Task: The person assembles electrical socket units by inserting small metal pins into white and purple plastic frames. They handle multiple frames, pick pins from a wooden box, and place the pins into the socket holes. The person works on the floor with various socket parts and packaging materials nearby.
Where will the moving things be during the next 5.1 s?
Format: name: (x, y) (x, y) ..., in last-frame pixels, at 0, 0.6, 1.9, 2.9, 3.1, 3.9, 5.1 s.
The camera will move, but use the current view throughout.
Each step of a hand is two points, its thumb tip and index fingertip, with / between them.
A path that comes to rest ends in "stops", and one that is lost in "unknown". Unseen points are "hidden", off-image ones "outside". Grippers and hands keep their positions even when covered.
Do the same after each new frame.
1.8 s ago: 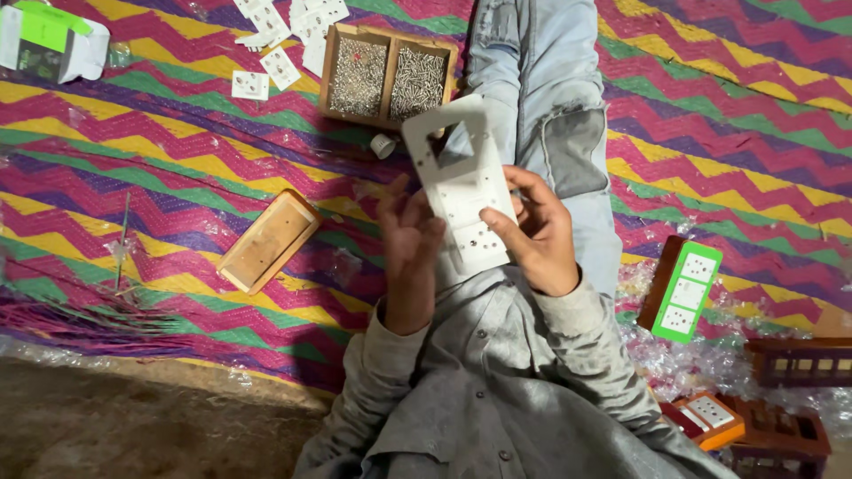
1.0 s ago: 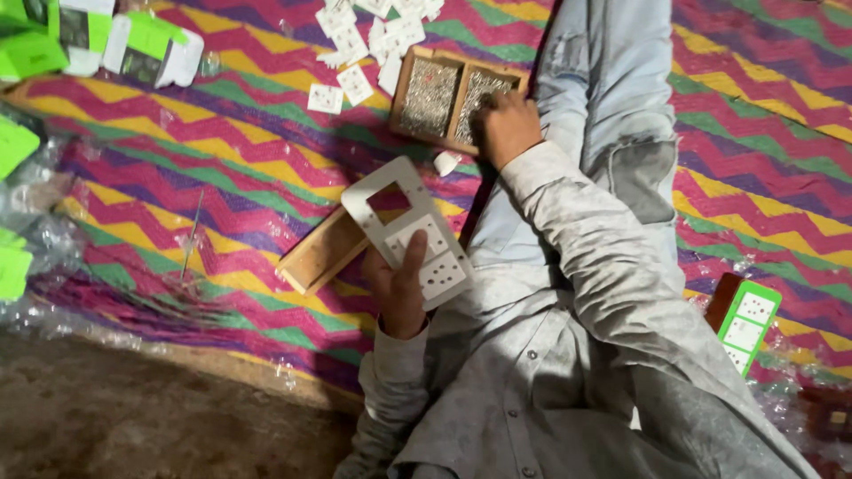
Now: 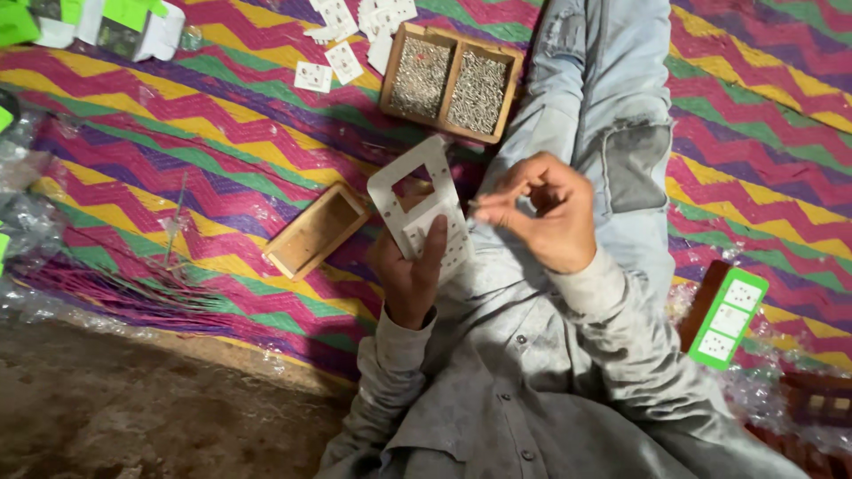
white switchboard faceplate: (422, 213) (547, 228) (643, 246) (379, 185) (390, 183) (534, 200) (594, 216)
small metal screw: (473, 205) (563, 230) hidden hidden hidden hidden hidden
small metal nut: hidden hidden hidden hidden hidden (594, 226) (634, 269)
left hand: (439, 220)/(429, 201) (567, 242)/(558, 217) (651, 280)/(651, 225) (365, 227)/(397, 177) (371, 222)/(395, 181) (504, 235)/(536, 201) (554, 250)/(596, 217)
right hand: (485, 214)/(510, 195) (564, 237)/(604, 218) (706, 226)/(696, 231) (444, 111)/(447, 105) (442, 105)/(441, 102) (599, 235)/(609, 223) (620, 276)/(648, 256)

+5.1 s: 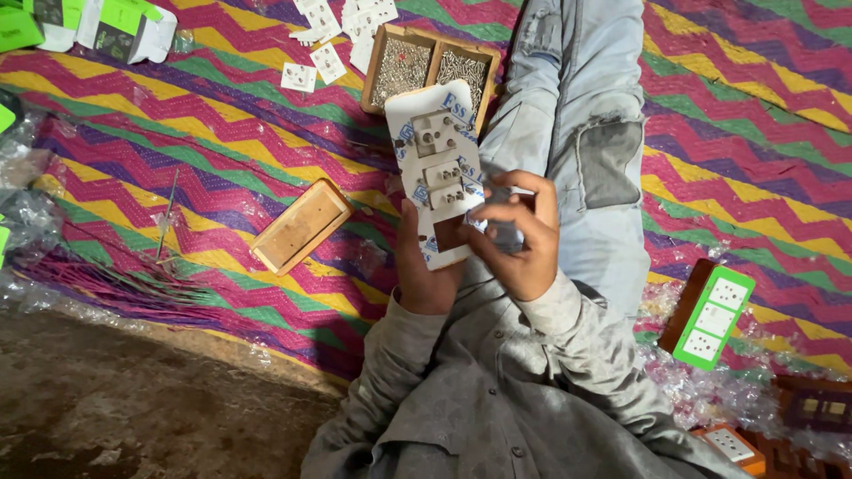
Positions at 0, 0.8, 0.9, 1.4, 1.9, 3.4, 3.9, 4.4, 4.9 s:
white switchboard faceplate: (438, 174) (449, 169) (450, 170) (448, 171) (447, 177) (401, 161) (396, 66) (360, 136) (379, 179)
left hand: (399, 205)/(444, 177) (413, 204)/(448, 172) (414, 209)/(449, 175) (413, 208)/(449, 175) (412, 210)/(448, 179) (381, 192)/(414, 156) (415, 107)/(406, 65) (344, 165)/(338, 155) (345, 209)/(344, 200)
right hand: (460, 229)/(473, 207) (479, 230)/(490, 209) (480, 230)/(498, 195) (477, 236)/(486, 191) (470, 233)/(489, 206) (479, 130)/(472, 94) unknown

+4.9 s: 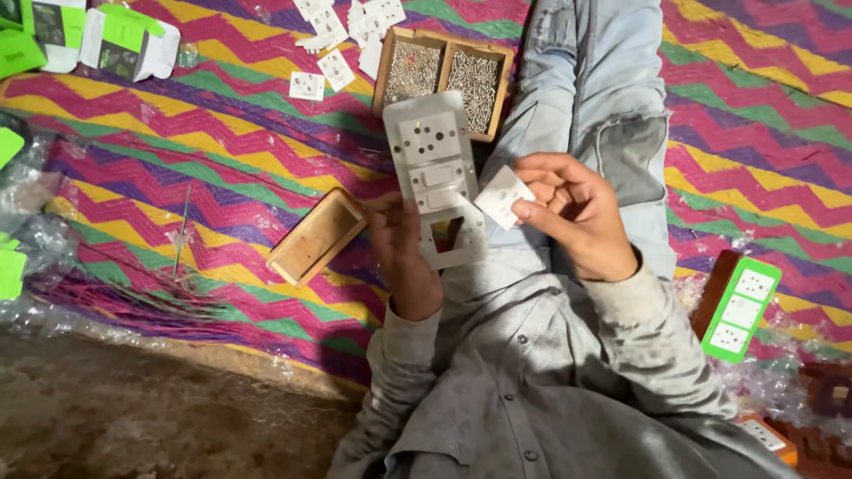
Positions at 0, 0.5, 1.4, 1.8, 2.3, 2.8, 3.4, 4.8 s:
white switchboard faceplate: (435, 180) (476, 180) (498, 178) (500, 176) (499, 185) (501, 185) (497, 185) (529, 233)
white square socket module: (505, 197) (554, 246) (568, 220) (565, 211) (556, 214) (556, 213) (555, 211) (572, 232)
left hand: (407, 208)/(403, 200) (449, 215)/(441, 208) (514, 225)/(467, 194) (515, 225)/(467, 188) (514, 234)/(469, 197) (518, 234)/(471, 197) (515, 232)/(468, 196) (545, 267)/(557, 210)
right hand: (521, 209)/(520, 166) (568, 259)/(568, 212) (575, 237)/(590, 214) (568, 229)/(604, 189) (570, 225)/(604, 172) (572, 228)/(618, 175) (576, 228)/(605, 186) (596, 222)/(585, 210)

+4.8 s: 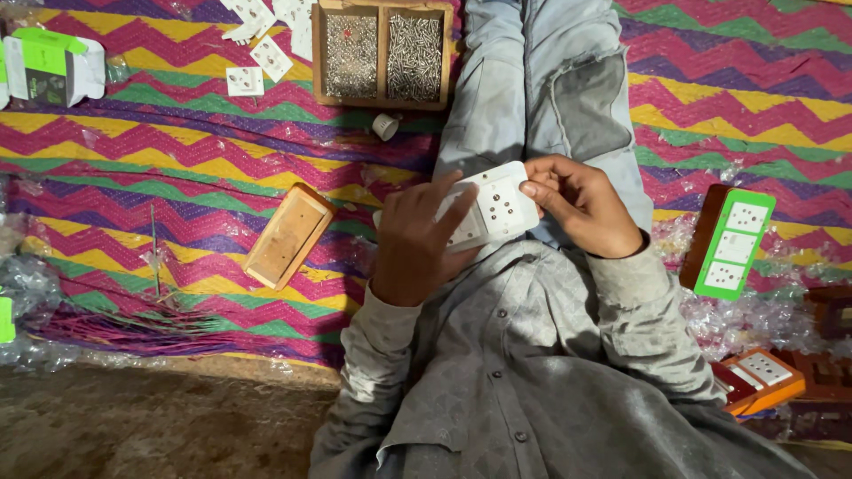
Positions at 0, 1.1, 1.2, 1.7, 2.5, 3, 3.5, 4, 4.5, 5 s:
white switchboard faceplate: (459, 212) (444, 223) (444, 223) (445, 220) (445, 222) (445, 220) (412, 217) (401, 223) stops
white square socket module: (502, 205) (486, 215) (486, 215) (486, 213) (486, 214) (487, 212) (450, 202) (443, 208) stops
left hand: (481, 245)/(475, 187) (465, 256)/(466, 204) (466, 255)/(467, 203) (468, 254)/(467, 200) (465, 255)/(466, 202) (466, 253)/(467, 199) (435, 242)/(430, 191) (426, 250)/(419, 199) stops
right hand: (528, 190)/(517, 178) (512, 200)/(502, 188) (513, 200)/(502, 187) (513, 199)/(503, 186) (511, 201)/(502, 186) (513, 197)/(502, 183) (460, 90)/(458, 81) (430, 70)/(430, 66) (419, 83)/(424, 75) (408, 69)/(410, 59)

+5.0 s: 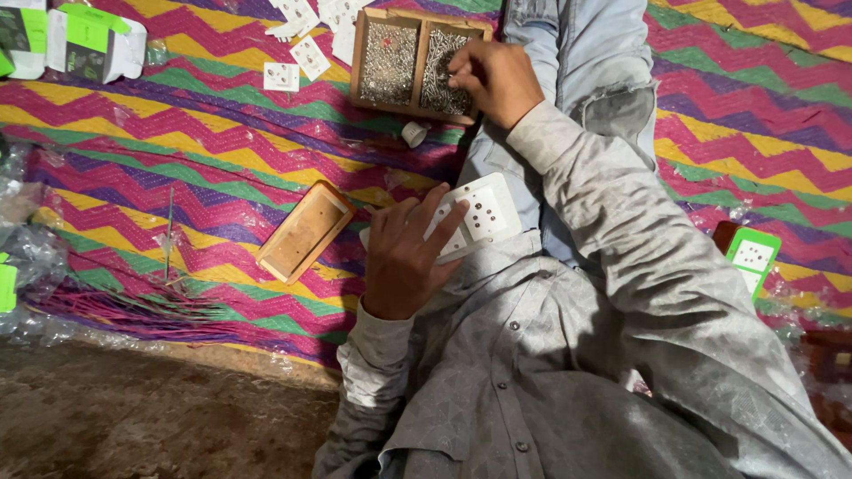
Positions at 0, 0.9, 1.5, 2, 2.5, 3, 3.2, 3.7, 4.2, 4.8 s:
white switchboard faceplate: (443, 224) (458, 229) (460, 228) (463, 229) (466, 228) (473, 217) (476, 218) (415, 223) (409, 223) (428, 229)
white square socket module: (482, 213) (502, 221) (503, 221) (503, 222) (507, 222) (504, 204) (506, 204) (415, 193) (404, 189) (428, 194)
small metal screw: (447, 76) (493, 194) (490, 196) (490, 197) hidden hidden hidden hidden hidden hidden
left hand: (460, 255)/(464, 201) (475, 256)/(484, 206) (478, 255)/(487, 204) (481, 255)/(490, 203) (481, 256)/(490, 209) (489, 238)/(488, 188) (501, 240)/(487, 185) (430, 238)/(401, 177) (382, 232)/(431, 206) (400, 233)/(451, 214)
right hand: (455, 78)/(459, 69) (506, 204)/(502, 195) (497, 207)/(504, 188) (498, 204)/(512, 176) (499, 203)/(517, 173) (576, 148)/(555, 138) (583, 142)/(560, 141) (547, 151)/(527, 155) (427, 192)/(427, 166) (452, 186)/(450, 174)

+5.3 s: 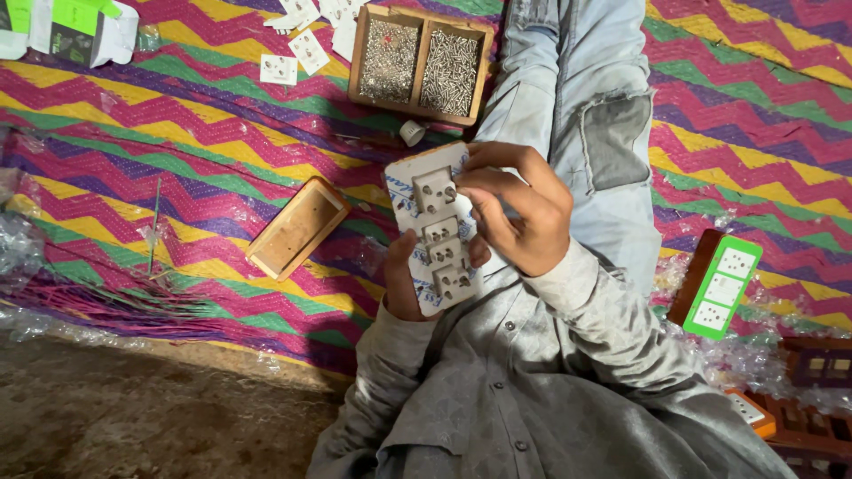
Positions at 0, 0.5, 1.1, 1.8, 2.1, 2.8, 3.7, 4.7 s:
white switchboard faceplate: (435, 228) (439, 231) (444, 230) (446, 235) (446, 235) (341, 219) (363, 219) (485, 235)
white square socket module: (435, 193) (441, 196) (449, 199) (444, 202) (445, 203) (316, 194) (347, 186) (478, 201)
left hand: (405, 233)/(460, 212) (417, 239)/(465, 211) (423, 237)/(461, 206) (420, 221)/(462, 202) (421, 223)/(458, 202) (299, 220)/(342, 172) (313, 216)/(367, 176) (441, 225)/(499, 199)
right hand: (471, 186)/(468, 177) (465, 193)/(471, 179) (473, 198)/(479, 182) (452, 220)/(457, 179) (452, 223)/(455, 183) (394, 78)/(395, 75) (394, 80)/(396, 72) (521, 200)/(521, 180)

